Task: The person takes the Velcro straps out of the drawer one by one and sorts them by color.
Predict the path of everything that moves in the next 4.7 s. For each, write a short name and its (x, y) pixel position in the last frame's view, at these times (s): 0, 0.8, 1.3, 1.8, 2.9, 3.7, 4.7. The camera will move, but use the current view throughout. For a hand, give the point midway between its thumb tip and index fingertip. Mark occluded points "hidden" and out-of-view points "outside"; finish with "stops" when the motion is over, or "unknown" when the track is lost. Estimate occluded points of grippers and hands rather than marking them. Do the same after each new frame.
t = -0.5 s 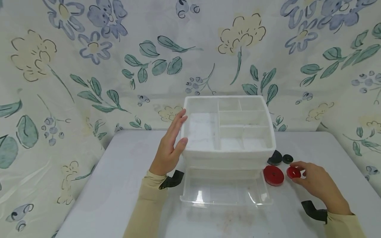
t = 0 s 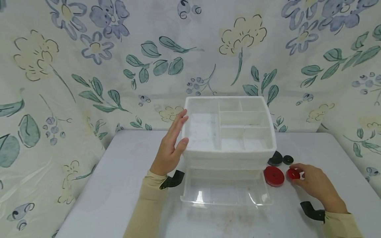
right hand: (280, 173) (279, 175) (280, 174) (278, 169) (263, 174) (245, 186) (218, 208)

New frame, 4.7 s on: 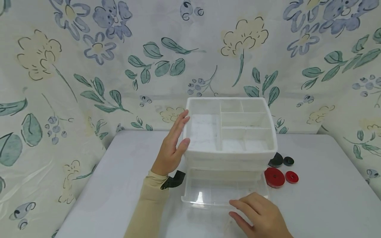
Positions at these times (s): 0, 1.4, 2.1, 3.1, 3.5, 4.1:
clear plastic drawer: (226, 190) (227, 185) (227, 178) (227, 173) stops
right hand: (220, 208) (214, 203) (215, 193) (214, 180) (214, 176) (214, 177)

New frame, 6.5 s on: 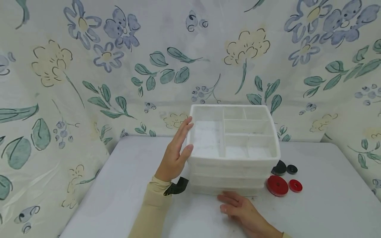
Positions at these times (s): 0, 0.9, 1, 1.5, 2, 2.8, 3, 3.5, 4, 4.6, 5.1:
clear plastic drawer: (227, 190) (227, 189) (227, 189) (227, 193) (227, 197) (227, 202) stops
right hand: (212, 196) (213, 194) (213, 195) (214, 200) (214, 206) (214, 218) (213, 221) (211, 228) (210, 231) (215, 218) (221, 206)

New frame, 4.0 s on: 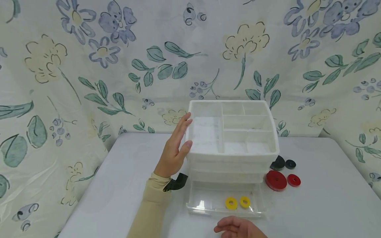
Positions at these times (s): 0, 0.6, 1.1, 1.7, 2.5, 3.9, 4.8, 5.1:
yellow Velcro strap roll: (232, 204) (232, 204) (232, 204) (232, 204) (232, 204) (232, 203) (233, 199) (237, 198)
right hand: (209, 226) (214, 213) (220, 201) (222, 194) (219, 197) (221, 203) (222, 200) (225, 200)

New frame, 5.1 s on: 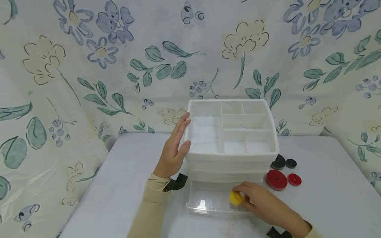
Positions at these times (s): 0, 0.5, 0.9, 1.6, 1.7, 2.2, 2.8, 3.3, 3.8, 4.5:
yellow Velcro strap roll: (236, 198) (244, 197) (252, 195) (266, 196) (268, 196) (275, 193) (277, 194) (280, 196) stops
right hand: (225, 200) (233, 198) (242, 196) (255, 197) (257, 196) (264, 194) (266, 195) (268, 197) (268, 199) (267, 200)

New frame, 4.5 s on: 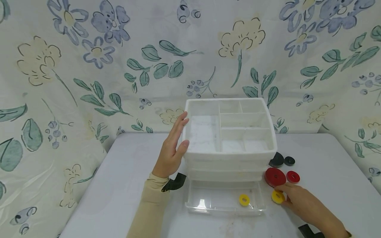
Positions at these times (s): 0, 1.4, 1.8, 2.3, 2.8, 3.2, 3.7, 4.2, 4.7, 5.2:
right hand: (266, 198) (262, 192) (257, 192) (247, 191) (239, 192) (234, 193) (233, 195) (234, 199) stops

